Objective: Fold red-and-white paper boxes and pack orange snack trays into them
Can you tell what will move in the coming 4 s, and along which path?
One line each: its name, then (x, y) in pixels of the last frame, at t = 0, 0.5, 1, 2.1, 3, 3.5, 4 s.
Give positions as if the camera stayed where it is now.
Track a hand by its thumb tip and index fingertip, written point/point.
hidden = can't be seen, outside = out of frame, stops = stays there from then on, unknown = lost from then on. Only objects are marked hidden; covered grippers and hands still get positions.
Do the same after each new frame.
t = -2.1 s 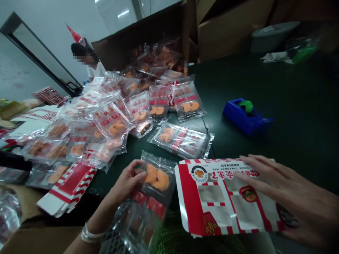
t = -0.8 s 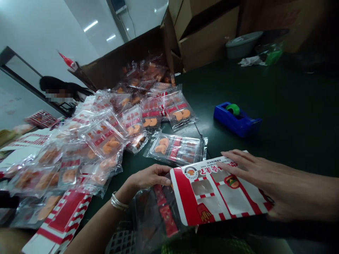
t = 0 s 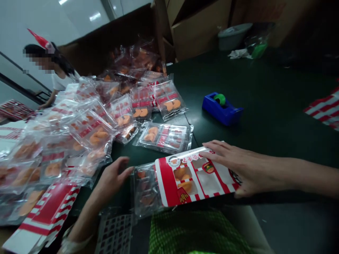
red-and-white paper box: (197, 176) (177, 187) (205, 176) (197, 207) (195, 210) (200, 206) (198, 210)
wrapped orange snack tray: (148, 189) (174, 189) hidden hidden hidden hidden hidden
left hand: (140, 171)/(139, 166) (165, 186)/(164, 179) (140, 177)/(139, 154) (165, 170)/(162, 169) (170, 173)/(176, 173) (177, 173)/(186, 179) (176, 169)/(181, 175)
right hand: (236, 189)/(201, 153) (222, 211)/(182, 162) (221, 187)/(200, 175) (201, 163)/(200, 161) (205, 172)/(199, 170) (209, 173)/(202, 176) (203, 176)/(207, 165)

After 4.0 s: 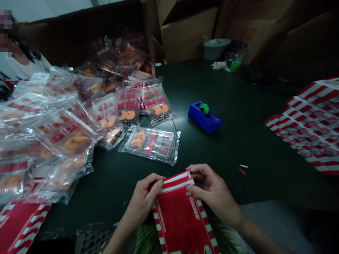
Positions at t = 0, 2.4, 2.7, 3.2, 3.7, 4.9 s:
red-and-white paper box: (183, 219) hidden (206, 205) (231, 203) (221, 202) outside
piece of clear tape: hidden (213, 123) (243, 128) (278, 234) hidden hidden
right hand: (189, 184)/(192, 173) (215, 119)/(212, 121) (243, 128)/(248, 137) (290, 234)/(275, 238) (255, 178)/(252, 177) unknown

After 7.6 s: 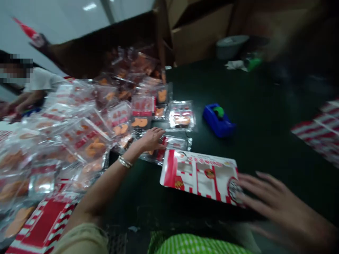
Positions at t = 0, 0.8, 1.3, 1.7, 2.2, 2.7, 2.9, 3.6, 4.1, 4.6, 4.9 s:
red-and-white paper box: (201, 176) (216, 185) (221, 186) (224, 185) (216, 187) (209, 200) (210, 201) (182, 195) (195, 159) (193, 220) (193, 228)
wrapped orange snack tray: (165, 150) (138, 187) (156, 192) (146, 203) (156, 209) (144, 214) (147, 205) (180, 201) hidden hidden hidden
left hand: (165, 147)/(166, 137) (138, 172)/(140, 156) (131, 184)/(134, 179) (157, 192)/(155, 189) (152, 184)/(152, 168) (158, 200)/(173, 197) (168, 183)/(182, 181) (157, 194)/(152, 182) (143, 172)/(144, 154) (166, 185)/(157, 171) (163, 186)/(164, 194)
right hand: (245, 216)/(230, 201) (243, 208)/(223, 169) (247, 203)/(225, 171) (261, 210)/(236, 172) (245, 204)/(222, 170) (233, 211)/(211, 176) (234, 210)/(210, 176) (215, 206)/(188, 176) (191, 172)/(177, 160) (199, 186)/(196, 163) (196, 184)/(194, 185)

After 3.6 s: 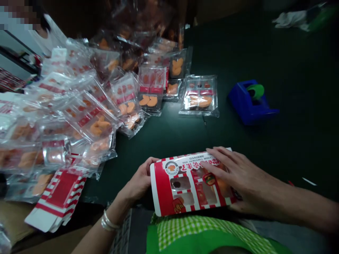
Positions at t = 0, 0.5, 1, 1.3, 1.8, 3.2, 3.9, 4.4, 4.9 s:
red-and-white paper box: (195, 183) (226, 153) (207, 210) (207, 218) (207, 218) (207, 205) (211, 207) (216, 205) (229, 216)
left hand: (167, 181)/(161, 167) (158, 167)/(157, 142) (179, 173)/(167, 156) (174, 173)/(175, 180) (179, 172)/(175, 178) (182, 164)/(179, 164) (181, 174)/(184, 173) (184, 174)/(180, 169) (196, 180)/(191, 174)
right hand: (229, 195)/(202, 165) (216, 167)/(201, 152) (222, 181)/(213, 152) (216, 177)/(211, 176) (210, 172)/(217, 176) (216, 164)/(213, 166) (225, 174)/(217, 171) (232, 174)/(221, 167) (199, 167)/(203, 177)

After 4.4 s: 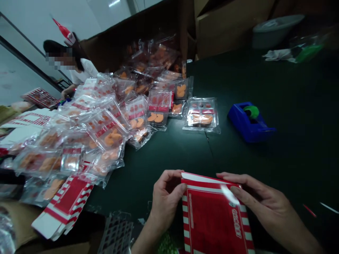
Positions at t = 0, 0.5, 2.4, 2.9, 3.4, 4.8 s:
red-and-white paper box: (216, 217) (228, 228) hidden hidden hidden (221, 183)
left hand: (185, 183)/(182, 179) (196, 190)/(192, 184) unknown
right hand: (231, 186)/(221, 180) (199, 177)/(203, 188) unknown

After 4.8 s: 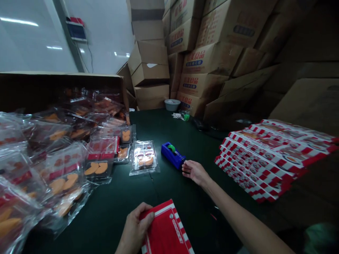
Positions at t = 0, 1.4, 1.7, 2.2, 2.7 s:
red-and-white paper box: (167, 231) (178, 244) outside (179, 222) (207, 221)
left hand: (154, 210)/(154, 216) outside outside/(165, 232) (142, 242)/(143, 233) (201, 218)/(184, 201)
right hand: (183, 160)/(181, 161) (178, 237)/(181, 233) (198, 220)/(191, 200) (200, 243)/(192, 222) (240, 222)/(223, 203)

